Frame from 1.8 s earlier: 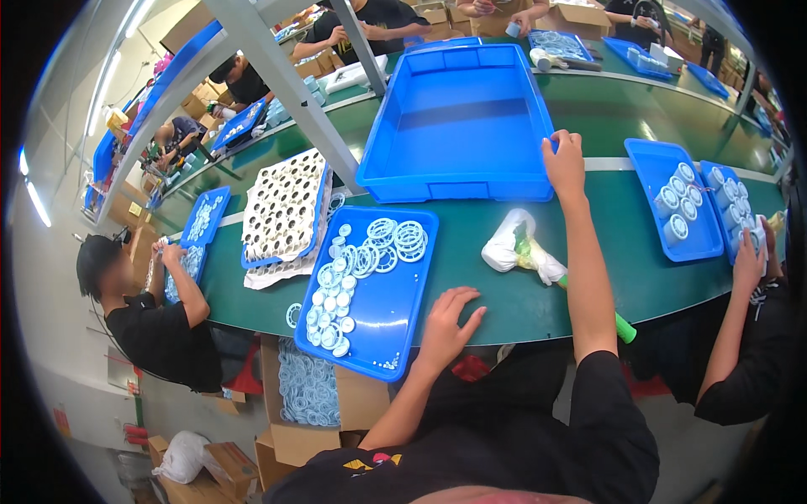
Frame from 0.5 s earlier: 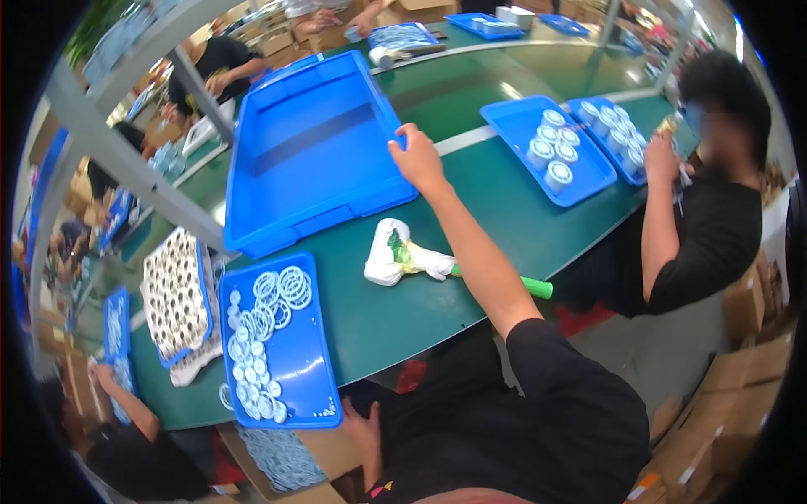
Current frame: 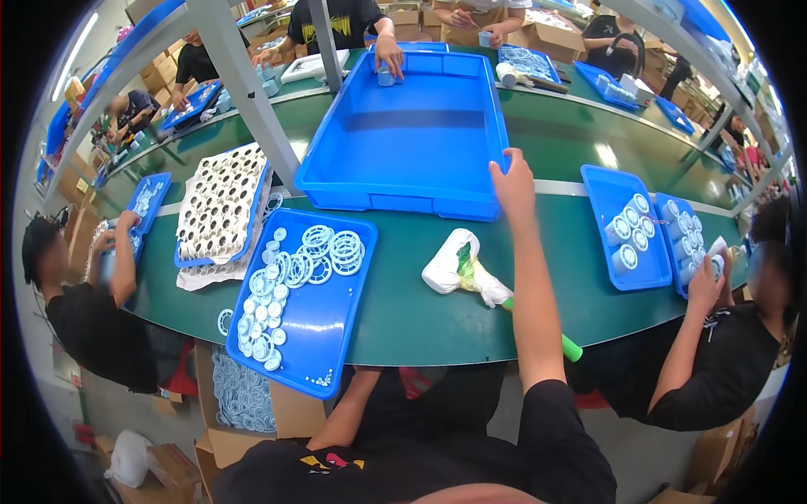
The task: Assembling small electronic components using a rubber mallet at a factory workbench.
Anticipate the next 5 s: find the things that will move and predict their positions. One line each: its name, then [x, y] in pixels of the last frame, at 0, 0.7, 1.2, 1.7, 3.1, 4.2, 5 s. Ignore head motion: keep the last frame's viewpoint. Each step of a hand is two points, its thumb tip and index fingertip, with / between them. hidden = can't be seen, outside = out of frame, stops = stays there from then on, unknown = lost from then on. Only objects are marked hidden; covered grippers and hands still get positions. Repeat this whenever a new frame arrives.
large blue plastic bin: [410, 132] [409, 128] [407, 116] [399, 137] [385, 195] stops
light blue cylindrical housing with wire: [386, 74] [386, 74] [353, 88] [355, 168] [404, 305] [438, 305] [435, 317]
left hand: [382, 342]/[366, 322] [384, 330]/[370, 312] [376, 344]/[368, 323] [384, 343]/[378, 324] [418, 329]/[396, 296] [433, 331]/[408, 296] [429, 336]/[406, 301]
right hand: [494, 161]/[507, 151] [501, 163]/[514, 161] [507, 159]/[521, 155] [459, 148]/[472, 129] [411, 306]/[416, 291] [295, 349]/[283, 338] [415, 317]/[413, 306]

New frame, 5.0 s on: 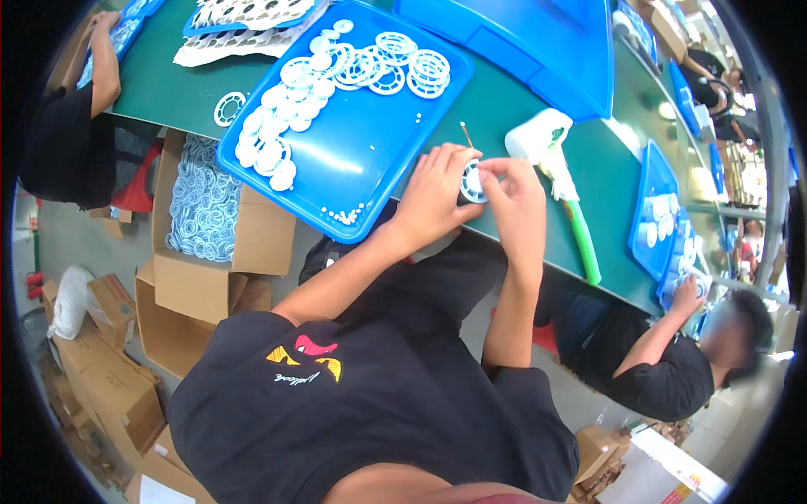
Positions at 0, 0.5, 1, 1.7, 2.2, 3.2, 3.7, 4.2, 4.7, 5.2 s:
light blue slotted plastic ring: hidden [433, 73] [472, 80] [514, 198] [474, 179] [483, 183] [486, 181] [481, 183] stops
left hand: [479, 201]/[478, 153] [492, 205]/[485, 161] [490, 207]/[484, 162] [476, 205]/[474, 146] [474, 200]/[470, 137] [489, 207]/[484, 155] stops
right hand: [485, 174]/[485, 162] [437, 84]/[442, 69] [483, 85]/[482, 72] [489, 211]/[525, 180] [458, 195]/[486, 157] [534, 166]/[565, 145] [535, 166]/[567, 145] [463, 202]/[490, 174] [462, 203]/[487, 175] [480, 203]/[497, 175]

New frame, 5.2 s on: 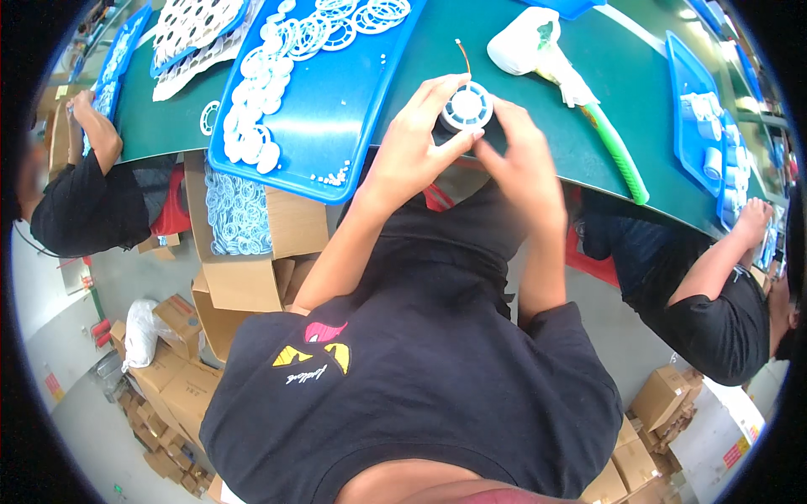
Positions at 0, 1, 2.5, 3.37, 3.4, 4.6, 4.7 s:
large blue plastic bin: [565, 6] [565, 6] [565, 6] [565, 6] [565, 6] outside outside
green-handled mallet with white wrapped head: [577, 91] [595, 137] [593, 73] [584, 85] stops
light blue cylindrical housing with wire: [465, 110] [476, 110] [478, 112] [511, 114] [538, 110] [695, 149] [695, 149]
small white round cap: [467, 106] [476, 107] [482, 108] [519, 108] [547, 105] hidden hidden
light blue slotted plastic ring: [467, 106] [476, 107] [483, 108] [519, 109] [547, 105] [700, 151] [700, 151]
left hand: [477, 134]/[469, 80] [488, 133]/[463, 66] [486, 138]/[441, 70] [474, 147]/[462, 102] stops
right hand: [482, 130]/[492, 94] [556, 103]/[558, 114] [532, 79]/[549, 73] [488, 114]/[518, 84] [523, 104]/[555, 78] outside outside

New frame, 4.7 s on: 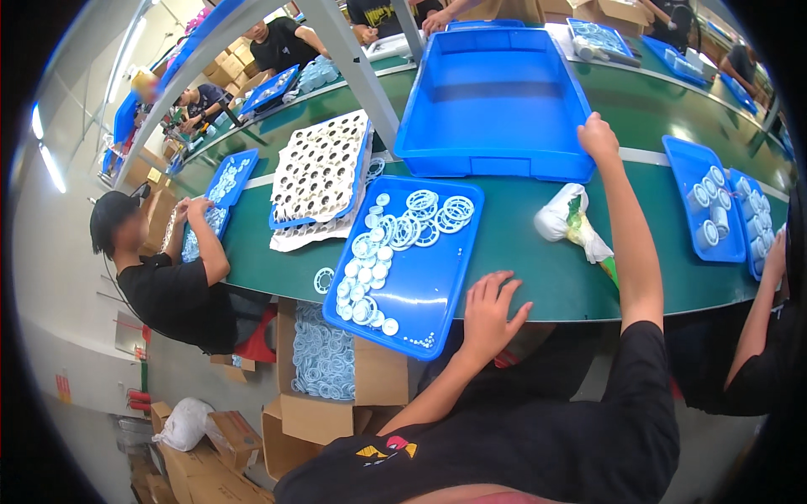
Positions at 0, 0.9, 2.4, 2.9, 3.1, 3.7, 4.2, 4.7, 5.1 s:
left hand: [527, 304]/[518, 282] [519, 305]/[515, 292] [444, 326]/[435, 316] [447, 319]/[440, 305] [437, 323]/[431, 309] [386, 342]/[406, 339] [405, 336]/[424, 339] [433, 340]/[401, 332] [433, 340]/[400, 334]

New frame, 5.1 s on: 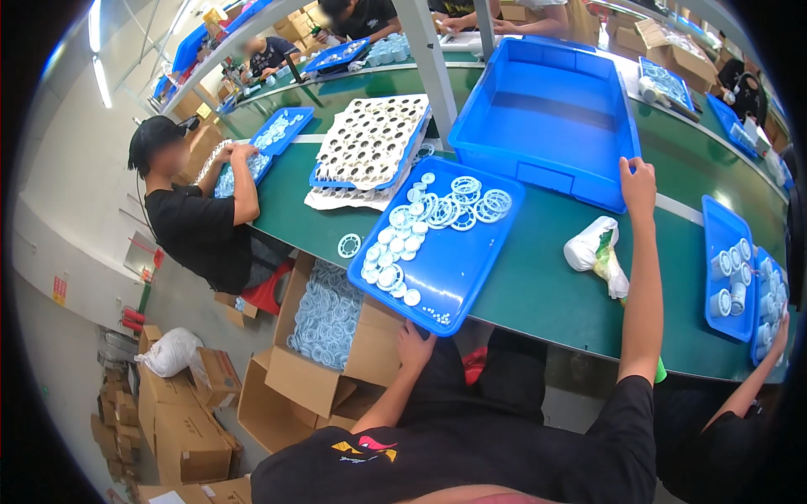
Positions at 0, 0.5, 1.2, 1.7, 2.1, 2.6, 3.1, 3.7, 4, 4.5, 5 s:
large blue plastic bin: [550, 121] [550, 121] [550, 121] [550, 121] [550, 121] [550, 121] [550, 121] [549, 121] [548, 115] [542, 106] [543, 120]
light blue cylindrical housing with wire: hidden hidden hidden hidden hidden hidden hidden [545, 85] [545, 75] [542, 66] [543, 119]
right hand: [624, 158]/[629, 166] [624, 158]/[630, 165] [624, 158]/[630, 166] [624, 158]/[630, 165] [624, 158]/[629, 166] [623, 158]/[629, 165] [624, 158]/[630, 166] [634, 171]/[636, 168] [636, 171]/[641, 165] [639, 175]/[646, 168] [640, 165]/[648, 161]

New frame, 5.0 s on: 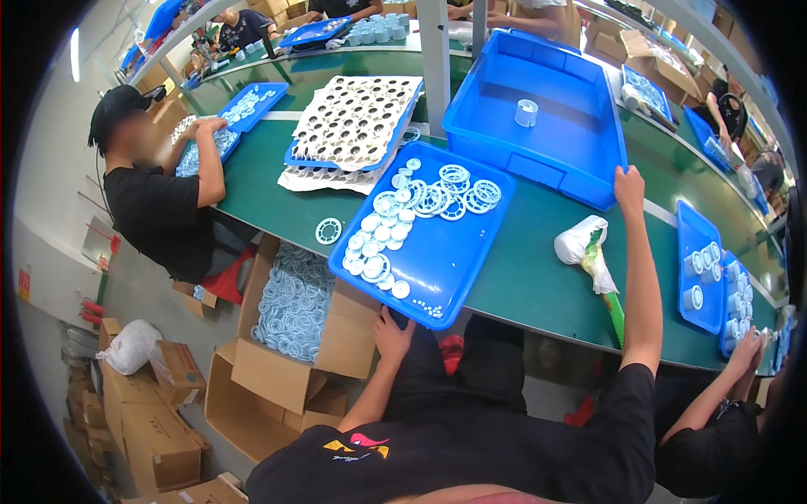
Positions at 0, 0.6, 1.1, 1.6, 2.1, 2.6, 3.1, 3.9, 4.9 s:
large blue plastic bin: [538, 116] [575, 213] [575, 213] [575, 213] [575, 213] [575, 213] [575, 213] [575, 213] hidden
light blue cylindrical housing with wire: [526, 113] [518, 126] [560, 174] [518, 274] [521, 281] [533, 287] [532, 286] [530, 284] [526, 281]
small white round cap: [400, 290] [400, 290] [400, 290] [400, 290] [400, 290] [404, 288] [482, 265] [531, 284] [528, 281]
light blue slotted plastic ring: hidden hidden hidden hidden hidden hidden hidden [476, 186] [555, 297]
left hand: [414, 320]/[384, 306] [411, 352]/[396, 340] [504, 362]/[506, 333] [526, 292]/[511, 254] [529, 301]/[519, 257] [546, 306]/[539, 269] [529, 300]/[527, 264] [536, 307]/[523, 267] [537, 302]/[519, 266]
right hand: [617, 166]/[625, 163] [516, 118]/[520, 107] [578, 183]/[554, 178] [524, 300]/[527, 278] [551, 270]/[545, 270] [415, 291]/[398, 280] [492, 263]/[487, 250] [482, 195]/[486, 185] [550, 310]/[564, 279]

